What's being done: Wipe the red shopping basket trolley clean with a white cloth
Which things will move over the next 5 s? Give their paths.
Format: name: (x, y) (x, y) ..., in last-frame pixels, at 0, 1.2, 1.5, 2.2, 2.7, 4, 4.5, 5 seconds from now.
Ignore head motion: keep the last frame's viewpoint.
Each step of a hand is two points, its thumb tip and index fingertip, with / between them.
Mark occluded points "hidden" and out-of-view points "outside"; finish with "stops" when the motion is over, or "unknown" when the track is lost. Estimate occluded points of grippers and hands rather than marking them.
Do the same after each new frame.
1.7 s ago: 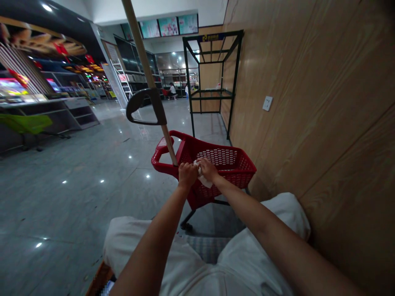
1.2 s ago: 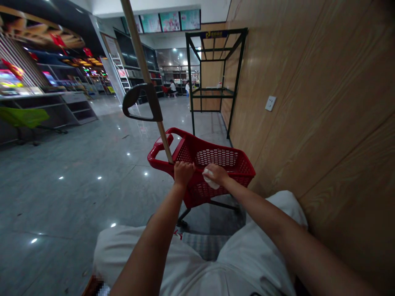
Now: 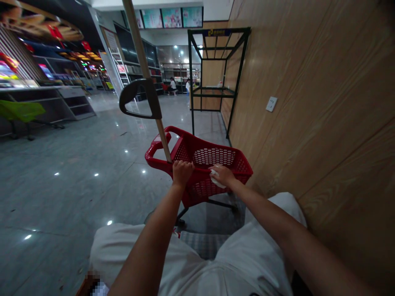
red shopping basket trolley: (201, 166) (200, 166) (201, 167) (189, 159) (184, 159) stops
white cloth: (217, 179) (228, 180) (201, 176) (214, 189) (208, 188) (221, 174) (215, 184) (212, 188)
left hand: (192, 163)/(190, 169) (194, 162)/(190, 168) (195, 164)/(190, 170) (207, 170)/(206, 162) (204, 179)/(203, 174) (199, 186)/(205, 175) (197, 187)/(204, 174) (200, 185)/(202, 174)
right hand: (211, 175)/(209, 169) (220, 176)/(219, 171) (197, 174)/(197, 168) (213, 190)/(210, 182) (210, 191)/(203, 184) (222, 182)/(215, 177) (217, 190)/(208, 185) (214, 193)/(206, 187)

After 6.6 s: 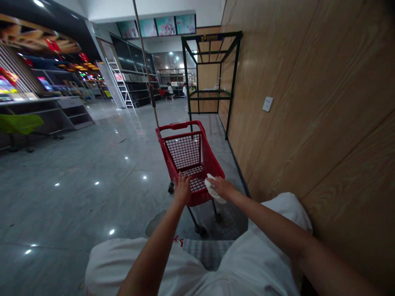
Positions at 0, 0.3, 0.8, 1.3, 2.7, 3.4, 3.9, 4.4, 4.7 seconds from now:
red shopping basket trolley: (191, 163) (192, 160) (191, 159) (192, 160) (198, 158) (198, 160) (199, 159) (198, 162) (198, 165)
white cloth: (213, 190) (214, 192) (212, 192) (201, 187) (195, 181) (206, 191) (194, 184) (209, 182) (198, 175)
left hand: (189, 185)/(193, 177) (204, 189)/(205, 183) (204, 189)/(204, 187) (202, 190)/(203, 184) (189, 176)/(189, 167) (211, 193)/(209, 188) (193, 181)/(198, 175) (209, 186)/(214, 178) (202, 178)/(207, 173)
right hand: (212, 187)/(206, 179) (205, 182)/(206, 173) (200, 177)/(198, 174) (202, 196)/(199, 183) (212, 193)/(211, 182) (220, 192)/(215, 185) (223, 189)/(218, 186) (209, 192)/(213, 181) (222, 193)/(220, 184)

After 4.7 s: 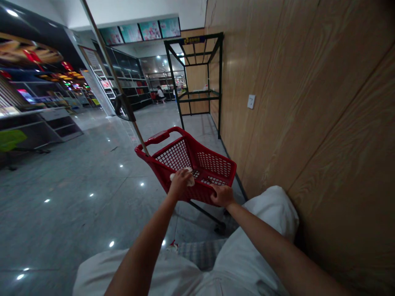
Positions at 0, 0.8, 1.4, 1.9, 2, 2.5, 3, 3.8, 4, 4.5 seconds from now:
red shopping basket trolley: (187, 168) (182, 168) (180, 170) (178, 171) (177, 171) (174, 172) stops
white cloth: (187, 178) (174, 180) (179, 184) (171, 185) (171, 185) (170, 186) (180, 187) (153, 183) (176, 185) (149, 182)
left hand: (191, 181)/(196, 175) (191, 178)/(188, 180) (200, 180)/(197, 183) (185, 180)/(184, 183) (191, 181)/(190, 184) (182, 184)/(181, 182) (188, 188)/(193, 183) (168, 183)/(171, 179) (190, 185)/(192, 180) (162, 184)/(167, 177)
right hand: (212, 193)/(210, 184) (211, 192)/(209, 187) (211, 189)/(211, 188) (212, 190)/(211, 189) (211, 190)/(210, 189) (212, 190)/(210, 188) (210, 188)/(208, 186) (203, 192)/(198, 179) stops

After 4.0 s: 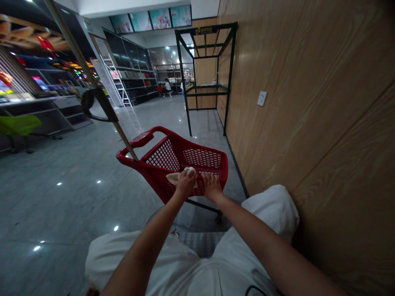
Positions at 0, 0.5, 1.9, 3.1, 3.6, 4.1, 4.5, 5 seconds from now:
white cloth: (181, 177) (156, 173) (154, 171) (187, 176) (152, 167) (161, 172) (139, 170) (142, 162)
left hand: (194, 178)/(196, 173) (167, 175)/(173, 169) (163, 172)/(169, 167) (199, 177)/(202, 172) (157, 168)/(161, 163) (172, 171)/(176, 167) (137, 171)/(146, 165) (144, 164)/(151, 160)
right hand: (206, 185)/(203, 174) (207, 184)/(203, 175) (207, 183)/(202, 174) (203, 186)/(203, 170) (204, 186)/(203, 172) (207, 185)/(205, 172) (214, 175)/(212, 165) (162, 178)/(153, 164)

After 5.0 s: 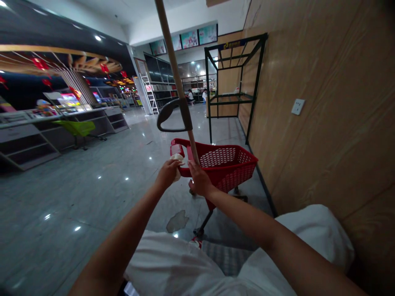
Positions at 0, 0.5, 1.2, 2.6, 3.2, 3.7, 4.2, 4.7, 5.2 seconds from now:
red shopping basket trolley: (212, 170) (217, 168) (231, 163) stops
white cloth: (177, 164) (200, 166) (215, 159) (221, 162) (224, 168) (210, 167) (209, 168) (217, 166) (206, 167)
left hand: (178, 167)/(183, 163) (201, 165)/(206, 163) (220, 155)/(222, 151) (232, 157)/(231, 155) (231, 160)/(230, 159) (216, 159)/(216, 159) (213, 155)/(212, 157) (222, 157)/(222, 157) (208, 155)/(205, 158)
right hand: (192, 182)/(186, 167) (223, 179)/(218, 170) (233, 168)/(233, 154) (236, 169)/(234, 155) (247, 171)/(240, 157) (248, 171)/(240, 157) (249, 171)/(241, 158) (245, 171)/(238, 157) (251, 168)/(245, 155)

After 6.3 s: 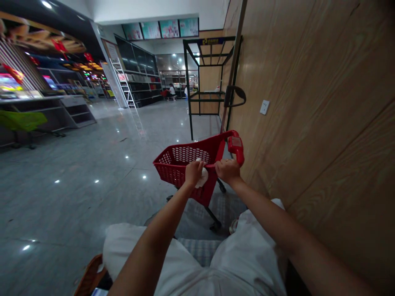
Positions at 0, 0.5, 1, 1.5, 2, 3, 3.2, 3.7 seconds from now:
red shopping basket trolley: (197, 166) (193, 170) (187, 171) (186, 172) (189, 170) stops
white cloth: (201, 175) (210, 175) (196, 177) (195, 182) (210, 177) (204, 178) (214, 175) (211, 178)
left hand: (204, 160)/(203, 164) (212, 163)/(212, 166) (196, 172)/(194, 174) (198, 176)/(197, 174) (214, 166)/(213, 168) (205, 167)/(205, 170) (218, 164)/(217, 165) (213, 170)/(212, 166)
right hand: (215, 164)/(217, 165) (215, 166)/(218, 167) (214, 167)/(216, 168) (217, 166)/(219, 167) (222, 162)/(223, 164) stops

